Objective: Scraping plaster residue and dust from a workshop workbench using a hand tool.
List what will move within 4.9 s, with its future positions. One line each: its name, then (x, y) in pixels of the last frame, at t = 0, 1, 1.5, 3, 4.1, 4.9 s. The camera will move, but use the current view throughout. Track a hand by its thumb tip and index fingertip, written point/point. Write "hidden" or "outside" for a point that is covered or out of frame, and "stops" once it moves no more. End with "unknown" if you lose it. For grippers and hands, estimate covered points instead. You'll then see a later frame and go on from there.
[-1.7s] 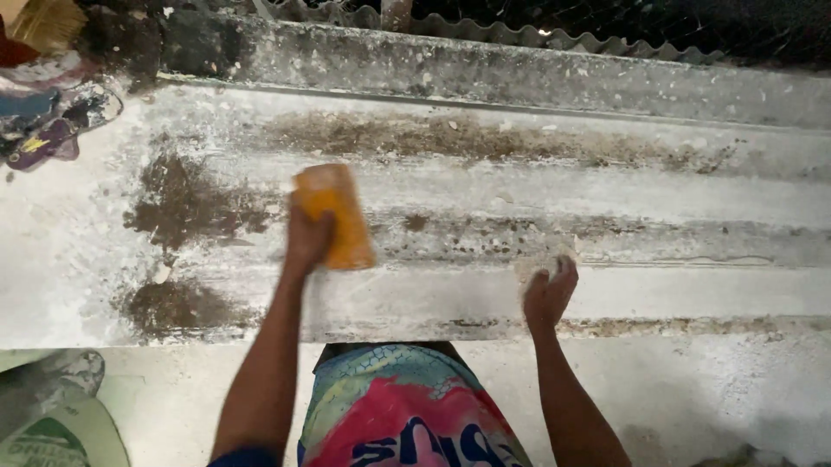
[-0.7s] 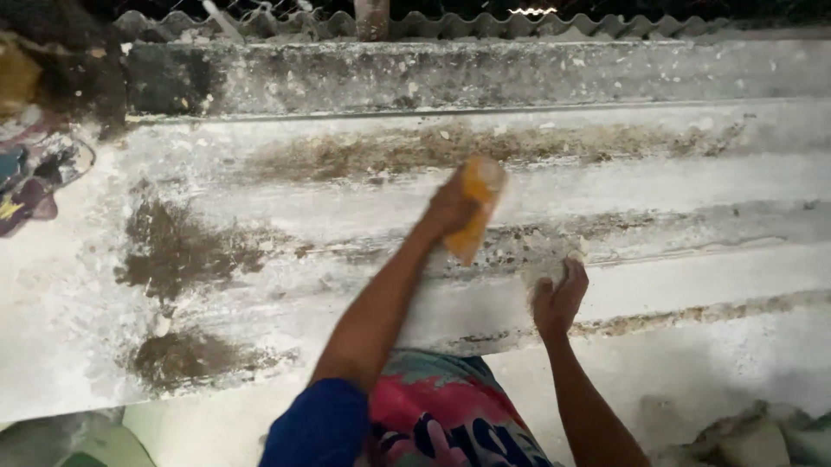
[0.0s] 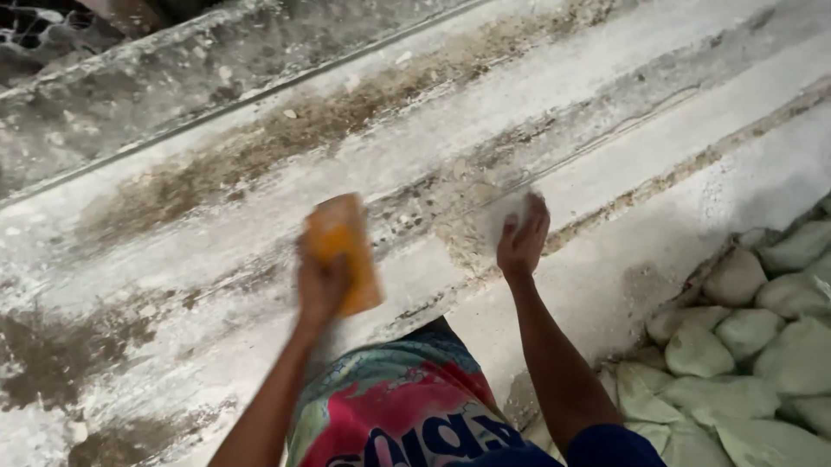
orange plastic scraper: (343, 254) (357, 133) (355, 217) (548, 206) (533, 190) (563, 178)
left hand: (340, 253)/(330, 249) (356, 124)/(338, 105) (363, 212)/(347, 190) (547, 203)/(518, 190) (533, 187)/(507, 164) (568, 172)/(547, 150)
right hand: (509, 219)/(527, 198) (507, 218)/(528, 195) (508, 220)/(527, 195) (578, 193)/(585, 164) (574, 187)/(578, 165) (579, 187)/(586, 163)

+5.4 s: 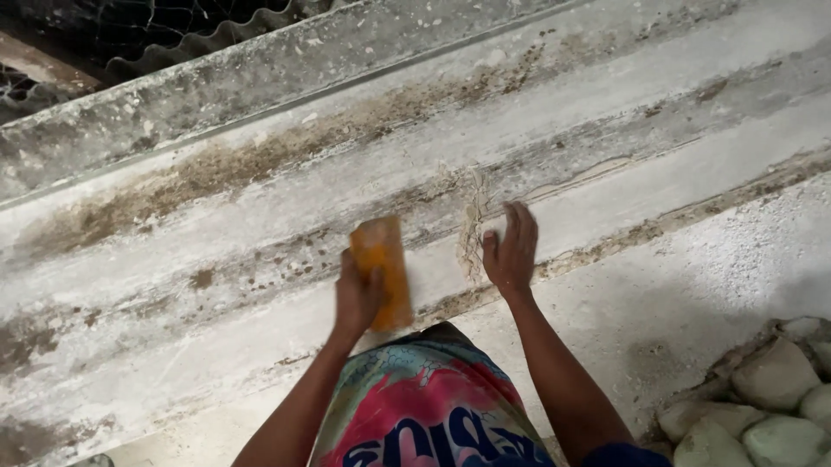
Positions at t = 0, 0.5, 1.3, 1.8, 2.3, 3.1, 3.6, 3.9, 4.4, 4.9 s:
orange plastic scraper: (383, 274) (436, 230) (397, 219) (433, 175) (264, 187) (299, 184) (325, 161) (507, 142) (401, 248) (533, 154)
left hand: (382, 269)/(365, 253) (438, 225)/(426, 210) (394, 207)/(389, 205) (437, 168)/(419, 144) (255, 180)/(238, 169) (288, 172)/(281, 157) (319, 150)/(305, 137) (504, 127)/(493, 98) (400, 244)/(384, 234) (533, 158)/(513, 137)
right hand: (491, 231)/(506, 205) (494, 228)/(509, 204) (498, 227)/(520, 203) (490, 225)/(513, 199) (490, 223)/(511, 199) (524, 263)/(543, 238) (562, 265)/(557, 254) (589, 214)/(589, 196) (593, 189)/(602, 163) (613, 199)/(623, 173)

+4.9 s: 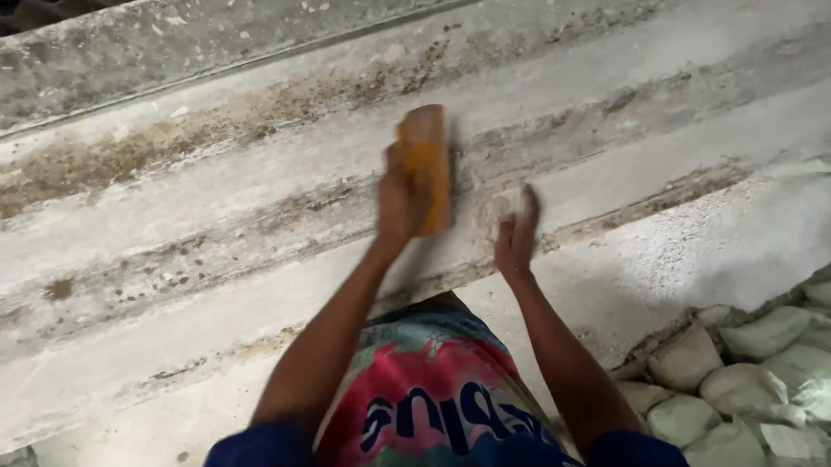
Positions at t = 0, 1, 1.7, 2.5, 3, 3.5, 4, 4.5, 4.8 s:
orange plastic scraper: (425, 170) (424, 243) (443, 267) (515, 246) (608, 222) (662, 198) (703, 165) (446, 251) (486, 202)
left hand: (423, 175)/(404, 150) (409, 270)/(408, 236) (439, 296)/(452, 285) (522, 265)/(523, 259) (612, 239)/(618, 236) (669, 212)/(663, 213) (707, 181)/(703, 185) (446, 273)/(466, 259) (483, 220)/(490, 219)
right hand: (507, 220)/(523, 191) (489, 302)/(475, 291) (478, 298)/(474, 290) (546, 280)/(538, 275) (620, 255)/(609, 248) (625, 249)/(615, 241) (650, 245)/(641, 237) (631, 184)/(646, 161) (623, 179)/(640, 160)

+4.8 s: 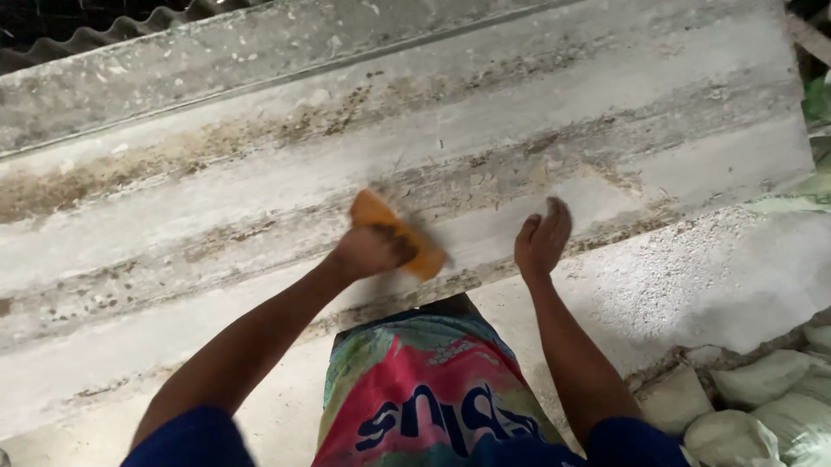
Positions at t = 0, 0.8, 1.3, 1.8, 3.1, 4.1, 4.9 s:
orange plastic scraper: (399, 235) (439, 220) (499, 203) (302, 224) (433, 157) (505, 164) (582, 148)
left hand: (395, 252)/(402, 252) (438, 233)/(443, 236) (509, 210)/(504, 216) (295, 215)/(286, 214) (436, 144)/(428, 145) (501, 148)/(488, 141) (559, 137)/(561, 150)
right hand: (536, 217)/(549, 199) (535, 218)/(551, 199) (560, 217)/(563, 198) (540, 215)/(553, 198) (538, 191)/(558, 172) (552, 199)/(571, 179) (685, 157)/(696, 135)

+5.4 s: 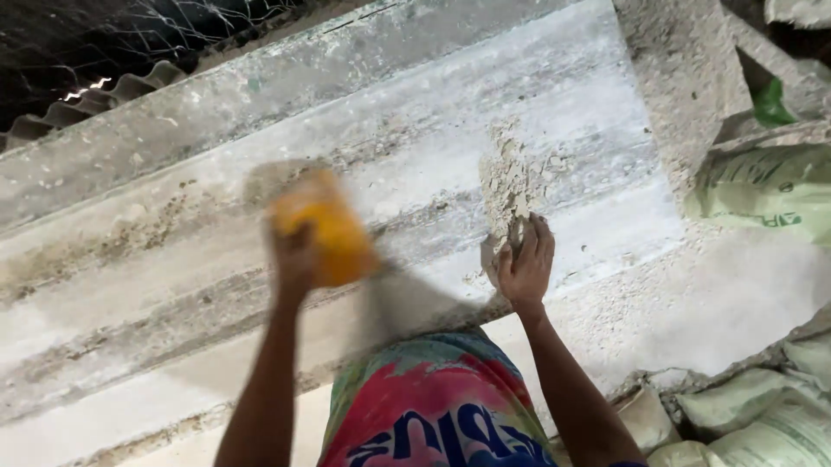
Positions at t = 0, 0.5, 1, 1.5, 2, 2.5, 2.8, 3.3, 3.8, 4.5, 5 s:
orange plastic scraper: (322, 230) (468, 153) (385, 299) (473, 298) (551, 262) (518, 275) (586, 255) (600, 245) (533, 278) (587, 208) (602, 220)
left hand: (309, 224)/(289, 213) (461, 139)/(447, 114) (387, 327)/(406, 317) (470, 315)/(476, 315) (558, 278)/(554, 286) (520, 287)/(528, 288) (594, 270)/(596, 273) (607, 261)/(608, 259) (531, 295)/(549, 289) (599, 222)/(596, 226) (611, 239)/(620, 233)
right hand: (502, 245)/(521, 221) (512, 247)/(527, 223) (553, 256)/(557, 232) (618, 283)/(617, 269) (595, 324)/(587, 307) (592, 321)/(578, 299) (602, 303)/(588, 284) (583, 288)/(574, 278) (603, 291)/(596, 282) (586, 264)/(620, 267) (584, 260)/(622, 256)

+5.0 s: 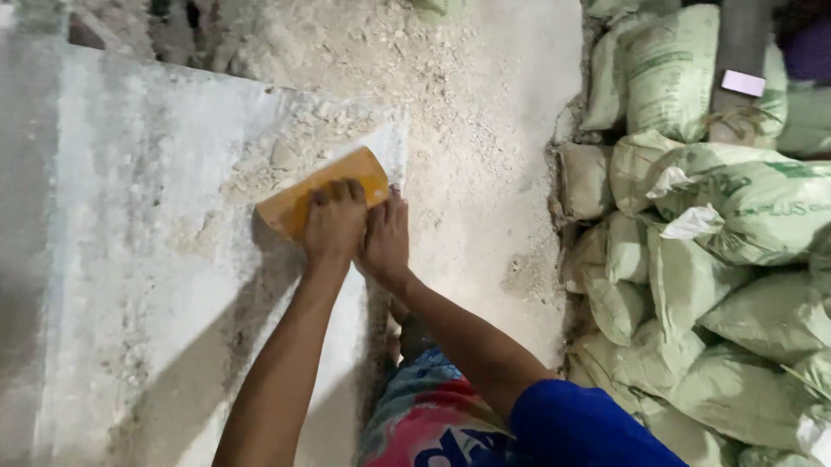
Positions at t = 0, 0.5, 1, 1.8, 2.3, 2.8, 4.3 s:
orange plastic scraper: (323, 195) (329, 211) (327, 122) (327, 257) (256, 224) (247, 265) (306, 179)
left hand: (349, 195)/(347, 183) (352, 212)/(353, 199) (354, 134)/(357, 127) (344, 263)/(348, 244) (278, 221)/(284, 217) (267, 266)/(272, 258) (323, 177)/(323, 165)

